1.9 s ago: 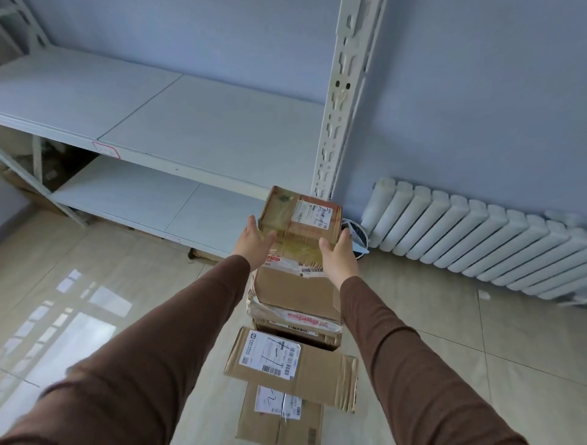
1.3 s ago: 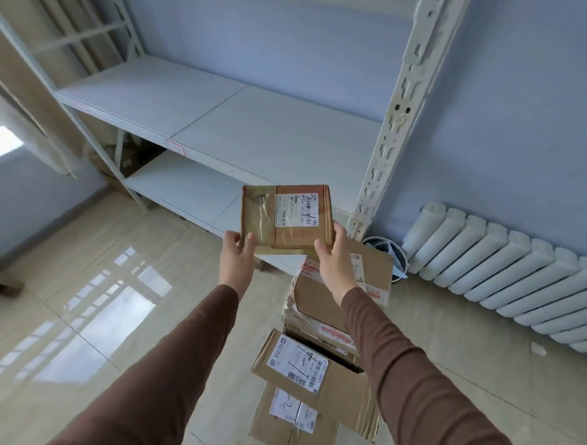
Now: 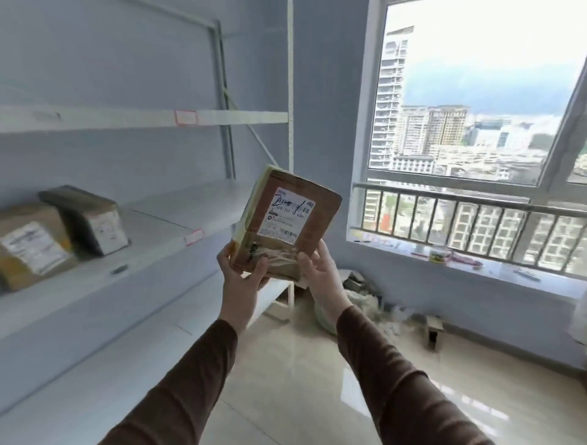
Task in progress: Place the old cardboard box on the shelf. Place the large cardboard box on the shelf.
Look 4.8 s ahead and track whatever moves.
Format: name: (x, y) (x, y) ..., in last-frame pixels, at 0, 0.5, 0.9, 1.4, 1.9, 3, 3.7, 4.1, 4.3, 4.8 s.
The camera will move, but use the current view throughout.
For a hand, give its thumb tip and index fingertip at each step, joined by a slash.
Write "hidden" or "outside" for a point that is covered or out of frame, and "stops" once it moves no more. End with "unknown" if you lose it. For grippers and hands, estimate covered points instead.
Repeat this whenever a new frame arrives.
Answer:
worn taped cardboard box: (284, 223) (174, 109) (53, 43) outside outside outside outside outside stops
left hand: (267, 261)/(242, 245) (149, 147)/(131, 135) (21, 84)/(2, 74) outside outside outside outside outside (27, 98)/outside (213, 177)/(207, 146)
right hand: (302, 256)/(304, 235) (199, 140)/(194, 125) (93, 81)/(85, 71) (33, 67)/(16, 55) (23, 71)/(12, 61) outside/(8, 73) (6, 82)/(16, 64) (25, 86)/(36, 59) (64, 101)/(69, 73) (228, 183)/(242, 154)

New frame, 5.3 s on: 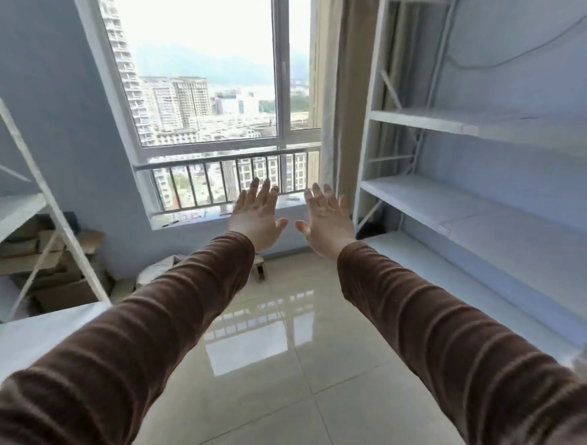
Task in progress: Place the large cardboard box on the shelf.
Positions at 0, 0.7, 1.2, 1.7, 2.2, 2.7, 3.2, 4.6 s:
large cardboard box with red-and-white tape: hidden outside outside outside outside (498, 269) (337, 215) outside
left hand: (286, 215)/(273, 181) (585, 316)/(568, 279) outside outside/(568, 366) (578, 358)/(556, 345) (452, 292)/(437, 278) (302, 258)/(287, 238) outside
right hand: (298, 217)/(309, 185) outside outside outside outside (522, 305)/(538, 288) (362, 247)/(372, 226) outside

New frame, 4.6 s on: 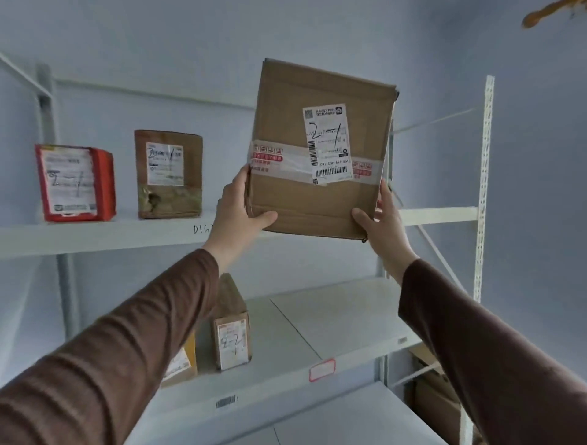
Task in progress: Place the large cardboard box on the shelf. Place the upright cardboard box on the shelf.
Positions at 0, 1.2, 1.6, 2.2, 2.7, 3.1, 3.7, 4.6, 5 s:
large cardboard box with red-and-white tape: (319, 151) (270, 157) (267, 160) (264, 161) (265, 161) (257, 159) hidden hidden hidden
left hand: (276, 211)/(249, 165) (246, 207)/(219, 166) (243, 210)/(219, 162) (239, 210)/(213, 166) (245, 196)/(214, 159) (291, 209)/(281, 177) outside/(577, 306) unknown
right hand: (356, 209)/(379, 176) (299, 200)/(315, 175) (295, 201)/(307, 180) (293, 202)/(301, 190) (294, 194)/(310, 177) (325, 213)/(336, 189) outside unknown

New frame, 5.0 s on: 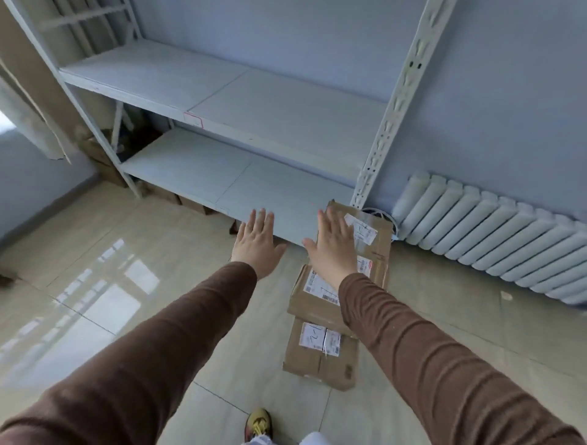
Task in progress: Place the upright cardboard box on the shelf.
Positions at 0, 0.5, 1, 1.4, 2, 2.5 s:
tall narrow cardboard box: (318, 299) (318, 299) (324, 309) (254, 289) (82, 189) outside
left hand: (284, 239)/(268, 208) (308, 284)/(287, 265) (304, 294)/(291, 288) (228, 280)/(211, 275) outside outside
right hand: (308, 234)/(323, 208) (369, 292)/(387, 277) (377, 308)/(392, 292) (316, 285)/(324, 265) (122, 179)/(139, 161) outside

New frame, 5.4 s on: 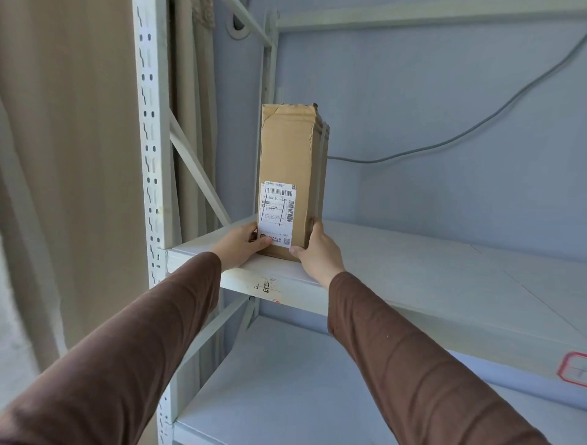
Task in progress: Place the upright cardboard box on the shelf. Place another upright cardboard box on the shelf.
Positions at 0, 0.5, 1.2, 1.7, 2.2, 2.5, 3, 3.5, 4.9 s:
tall narrow cardboard box: (292, 182) (290, 182) (512, 275) stops
left hand: (271, 239)/(268, 230) (277, 243)/(253, 207) (430, 347)/(417, 291) outside outside outside unknown
right hand: (292, 246)/(313, 220) (287, 249)/(317, 219) (454, 350)/(475, 312) outside outside outside unknown

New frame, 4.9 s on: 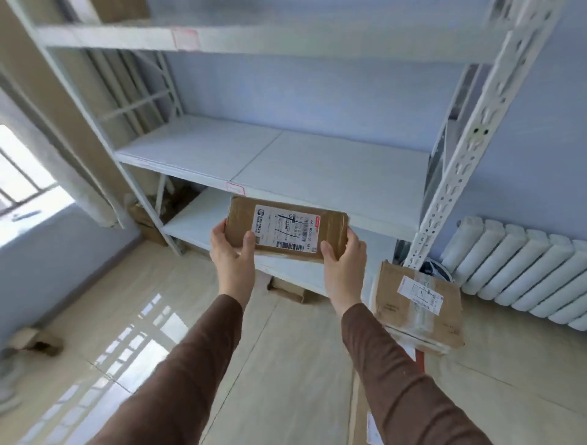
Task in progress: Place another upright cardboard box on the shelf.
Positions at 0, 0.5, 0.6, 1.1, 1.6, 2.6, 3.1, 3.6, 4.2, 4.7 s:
small narrow cardboard box with red-marked label: (286, 229) (65, 76) (34, 52) outside outside outside outside outside outside outside
left hand: (250, 232)/(233, 220) (51, 146)/outside (25, 140)/outside (21, 91)/outside (5, 70)/outside (61, 19)/outside (85, 12)/outside (102, 14)/(102, 0) (104, 8)/outside (121, 10)/outside
right hand: (324, 241)/(346, 229) (144, 33)/outside outside outside outside (74, 6)/outside (91, 5)/outside (107, 7)/outside (110, 2)/outside (122, 1)/outside

